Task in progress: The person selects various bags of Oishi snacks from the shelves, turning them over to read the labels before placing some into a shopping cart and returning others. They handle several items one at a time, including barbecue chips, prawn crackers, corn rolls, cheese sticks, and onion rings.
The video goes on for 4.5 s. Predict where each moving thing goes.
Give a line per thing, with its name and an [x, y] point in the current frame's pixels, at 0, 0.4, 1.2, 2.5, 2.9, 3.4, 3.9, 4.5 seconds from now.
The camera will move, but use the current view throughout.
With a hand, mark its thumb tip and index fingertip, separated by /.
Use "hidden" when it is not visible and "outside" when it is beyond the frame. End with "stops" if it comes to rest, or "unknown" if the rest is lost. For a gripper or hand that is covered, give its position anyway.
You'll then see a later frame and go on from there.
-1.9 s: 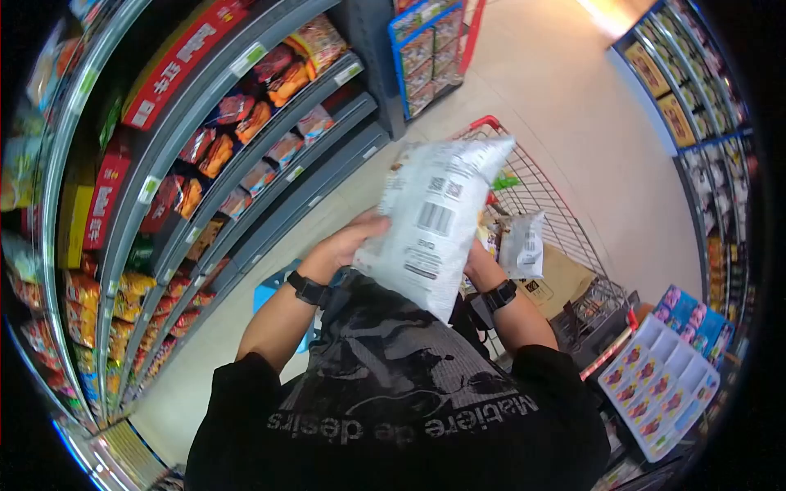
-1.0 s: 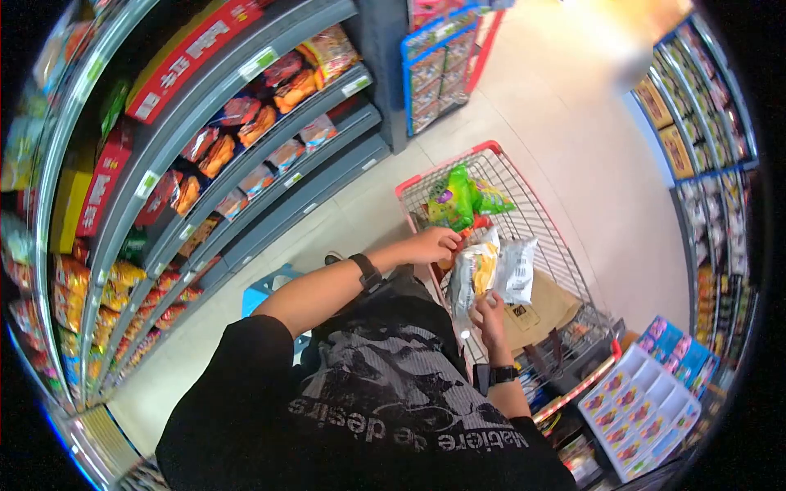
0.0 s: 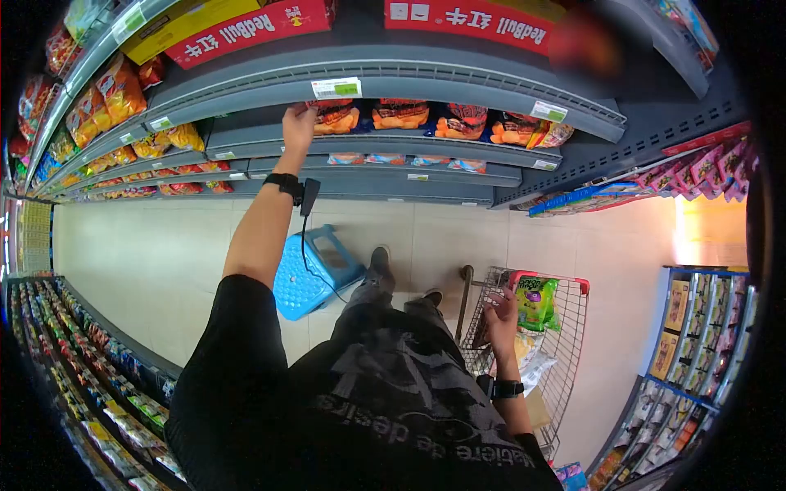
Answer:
blue barbecue chip bag: [334, 118] [336, 123] [318, 121] [468, 261] [534, 321] [560, 344] [560, 353] [582, 354]
left hand: [314, 107]/[311, 102] [303, 103]/[297, 98] [283, 129]/[281, 128] [464, 249]/[466, 197] [523, 331]/[530, 273] [561, 342]/[558, 310] [556, 343]/[553, 309] [551, 367]/[568, 338]
right hand: [488, 309]/[503, 289] [466, 298]/[480, 280] outside [500, 269]/[508, 252] [558, 321]/[555, 311] [563, 357]/[560, 333] [569, 356]/[563, 338] [570, 355]/[578, 341]

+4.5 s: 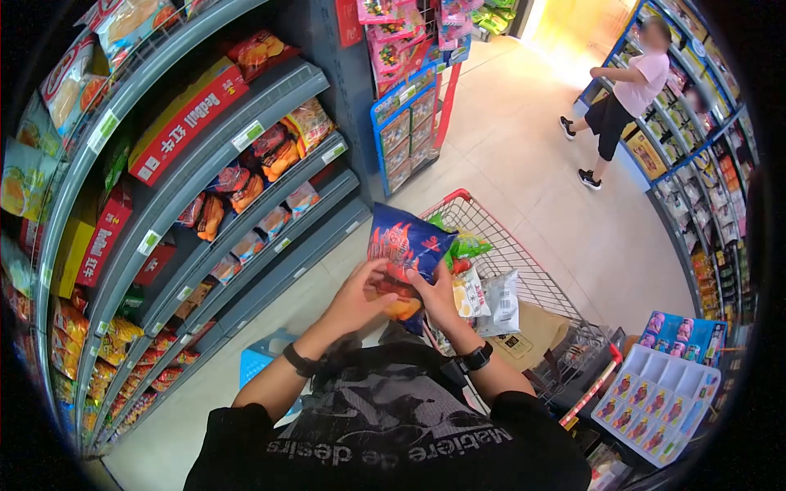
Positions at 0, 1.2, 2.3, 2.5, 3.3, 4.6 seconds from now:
blue barbecue chip bag: [404, 261] [390, 285] [491, 280] [482, 284] [487, 291] [487, 291]
blue barbecue chip bag: [204, 214] [204, 214] [204, 214] [204, 214] [204, 214] [207, 257]
left hand: [394, 298]/[387, 261] [368, 263]/[379, 266] [371, 275]/[373, 271] [346, 279]/[348, 276] [187, 243]/[183, 242] [177, 259]/[175, 255]
right hand: [410, 271]/[420, 251] [412, 273]/[402, 272] [492, 298]/[509, 280] [478, 303]/[488, 282] [357, 291]/[356, 282] [240, 287]/[242, 255]

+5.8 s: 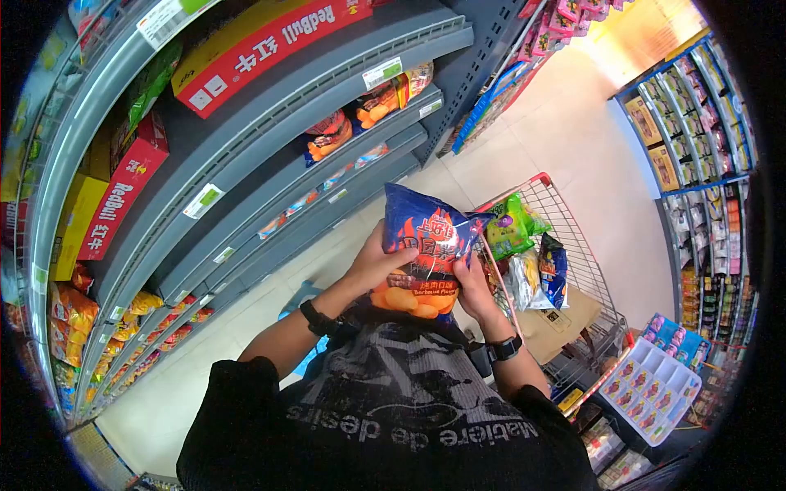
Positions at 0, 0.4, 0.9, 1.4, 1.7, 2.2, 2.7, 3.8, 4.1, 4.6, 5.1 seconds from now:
blue barbecue chip bag: [425, 253] [503, 253] [569, 237] [591, 258] [590, 262] [598, 256] [593, 261] [557, 233] [531, 217] stops
blue barbecue chip bag: [327, 136] [327, 136] [327, 136] [327, 136] [327, 136] [327, 136] [327, 136] [327, 136] [323, 136] [337, 133] [383, 205]
left hand: [416, 251]/[407, 221] [481, 248]/[467, 218] [539, 259]/[524, 216] [555, 248]/[538, 227] [559, 258]/[544, 241] [554, 263]/[545, 232] [549, 255]/[542, 247] [316, 143]/[306, 141] [291, 126]/[278, 124] [300, 136]/[294, 129] [345, 176]/[344, 175]
right hand: [456, 260]/[450, 241] [509, 261]/[500, 241] [556, 263]/[557, 236] [578, 267]/[566, 250] [572, 263]/[555, 257] [561, 268]/[570, 250] [567, 272]/[557, 260] [551, 247]/[555, 246] [540, 260]/[548, 255] [510, 270]/[510, 265] [445, 253]/[459, 222]

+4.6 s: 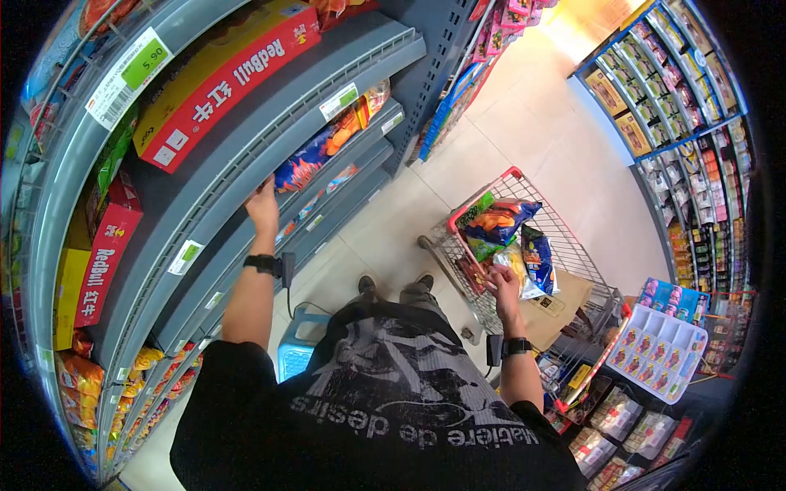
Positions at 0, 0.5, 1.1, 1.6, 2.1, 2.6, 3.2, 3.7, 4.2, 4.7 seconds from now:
blue barbecue chip bag: [303, 164] [358, 237] [415, 259] [424, 254] [423, 250] [426, 249] [425, 247] [446, 226] [411, 229] [424, 253]
left hand: [267, 176]/[260, 169] [318, 218]/[316, 216] [396, 268]/[380, 206] [408, 295]/[392, 215] [408, 268]/[395, 213] [408, 255]/[398, 215] [406, 256]/[399, 221] [408, 266]/[411, 236] [398, 250]/[385, 210] [411, 268]/[404, 220]
right hand: [495, 271]/[494, 265] [427, 273]/[436, 239] [435, 270]/[445, 245] [449, 251]/[453, 239] [455, 253]/[457, 233] [439, 266]/[446, 241] [437, 264]/[444, 239] [446, 245]/[462, 223] [447, 259]/[465, 217] [445, 263]/[458, 236]

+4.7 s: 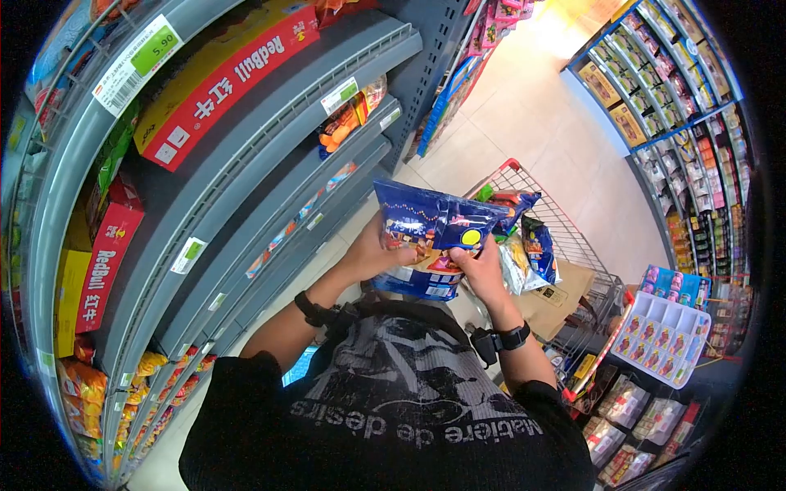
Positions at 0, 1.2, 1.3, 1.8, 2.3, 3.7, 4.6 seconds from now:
blue barbecue chip bag: [430, 241] [520, 263] [524, 265] [536, 263] [536, 255] [556, 234] [556, 234]
blue barbecue chip bag: [340, 126] [340, 126] [340, 126] [340, 126] [340, 126] [331, 143] [576, 278]
left hand: [419, 255]/[408, 209] [545, 252]/[536, 249] [550, 256]/[541, 253] [537, 251]/[523, 244] [363, 141]/[337, 135] [330, 141]/[311, 137] [597, 274]/[592, 242]
right hand: [451, 249]/[462, 223] [564, 262]/[547, 259] [567, 265]/[551, 262] [561, 272]/[562, 262] [549, 269]/[561, 251] [713, 266]/[707, 269] [570, 299]/[574, 273]

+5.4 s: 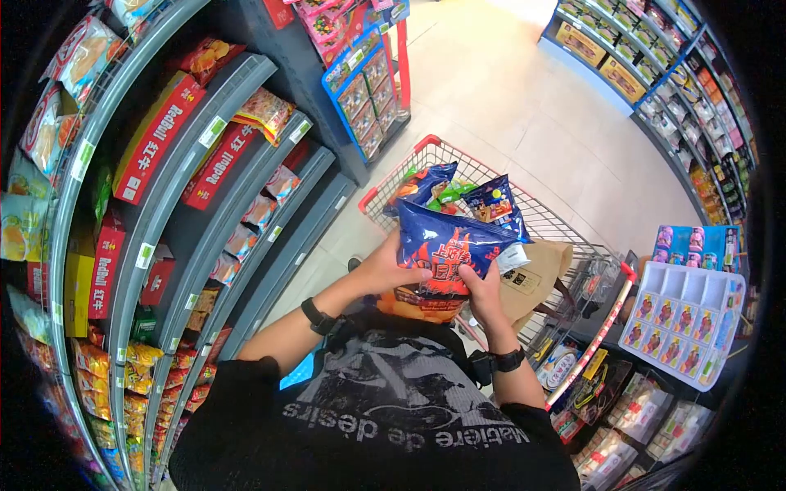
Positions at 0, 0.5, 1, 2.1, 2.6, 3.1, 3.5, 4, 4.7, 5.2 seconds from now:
blue barbecue chip bag: [443, 260] [439, 262] [435, 263] [442, 259] [428, 218] [450, 245] [434, 241] [428, 236] [399, 204] [454, 244]
left hand: [433, 274]/[424, 223] [430, 272]/[426, 223] [425, 269]/[422, 229] [422, 249]/[414, 219] [430, 246]/[410, 204] [430, 259]/[425, 213] [426, 229]/[426, 220] [415, 219]/[413, 216] [377, 199]/[384, 186] [274, 129]/[276, 136]
right hand: [462, 267]/[471, 245] [459, 268]/[466, 247] [454, 268]/[464, 243] [466, 261]/[474, 243] [441, 282]/[450, 237] [474, 251]/[476, 233] [464, 244]/[453, 238] [451, 238]/[446, 233] [417, 212]/[434, 197] [467, 237]/[469, 239]

